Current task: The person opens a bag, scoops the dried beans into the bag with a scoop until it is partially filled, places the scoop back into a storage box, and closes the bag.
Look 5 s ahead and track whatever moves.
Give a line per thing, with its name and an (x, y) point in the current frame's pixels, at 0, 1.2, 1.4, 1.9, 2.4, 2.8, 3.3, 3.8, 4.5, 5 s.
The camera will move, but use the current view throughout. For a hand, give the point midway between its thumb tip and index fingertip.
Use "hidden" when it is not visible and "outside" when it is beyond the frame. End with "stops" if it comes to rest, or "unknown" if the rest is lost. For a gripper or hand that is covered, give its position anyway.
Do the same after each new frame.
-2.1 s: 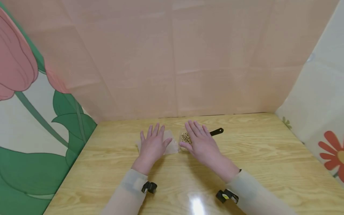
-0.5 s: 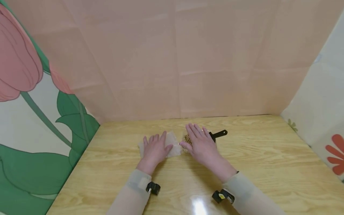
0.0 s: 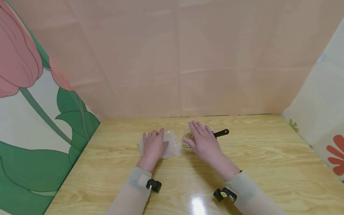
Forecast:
left hand: (172, 135) (169, 128) (170, 126) (174, 127) (175, 127) (176, 132) (182, 133) (183, 135) stops
right hand: (193, 131) (190, 128) (188, 130) (186, 135) (188, 138) (188, 139) (187, 139) stops

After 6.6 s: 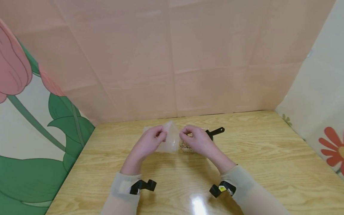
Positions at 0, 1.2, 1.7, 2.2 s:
clear plastic zip bag: (168, 141) (161, 145) stops
right hand: (187, 136) (184, 139) (188, 132) (202, 128)

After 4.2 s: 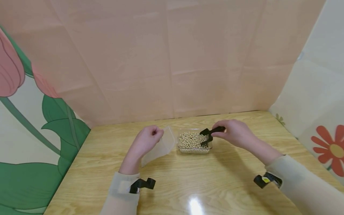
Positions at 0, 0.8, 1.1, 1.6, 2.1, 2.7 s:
right hand: (218, 133) (225, 130) (224, 133) (219, 135) (215, 136) (217, 137)

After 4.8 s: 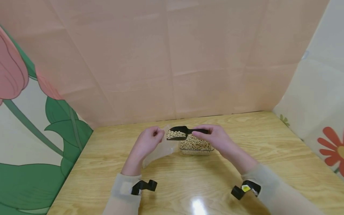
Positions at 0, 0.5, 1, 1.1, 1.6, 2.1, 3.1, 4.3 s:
black plastic scoop: (184, 132) (179, 133) (178, 133) (177, 133) (177, 133) (184, 131) (203, 129) (209, 137)
right hand: (198, 132) (191, 133) (189, 133) (189, 133) (189, 132) (197, 130) (216, 129) (221, 135)

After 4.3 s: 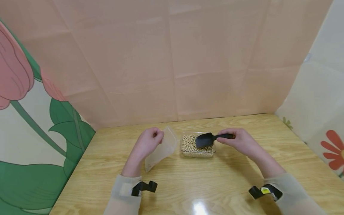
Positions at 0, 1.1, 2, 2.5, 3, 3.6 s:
right hand: (223, 137) (215, 141) (215, 141) (218, 140) (219, 138) (221, 135)

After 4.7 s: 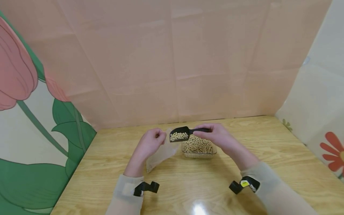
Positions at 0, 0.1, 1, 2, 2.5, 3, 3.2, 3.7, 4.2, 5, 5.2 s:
black plastic scoop: (186, 133) (185, 133) (181, 134) (200, 128) (212, 131) (218, 133) (218, 135) (217, 137) (212, 140) (209, 143) (209, 143)
right hand: (200, 132) (199, 132) (193, 133) (214, 127) (225, 130) (230, 132) (231, 134) (228, 136) (222, 138) (219, 142) (219, 142)

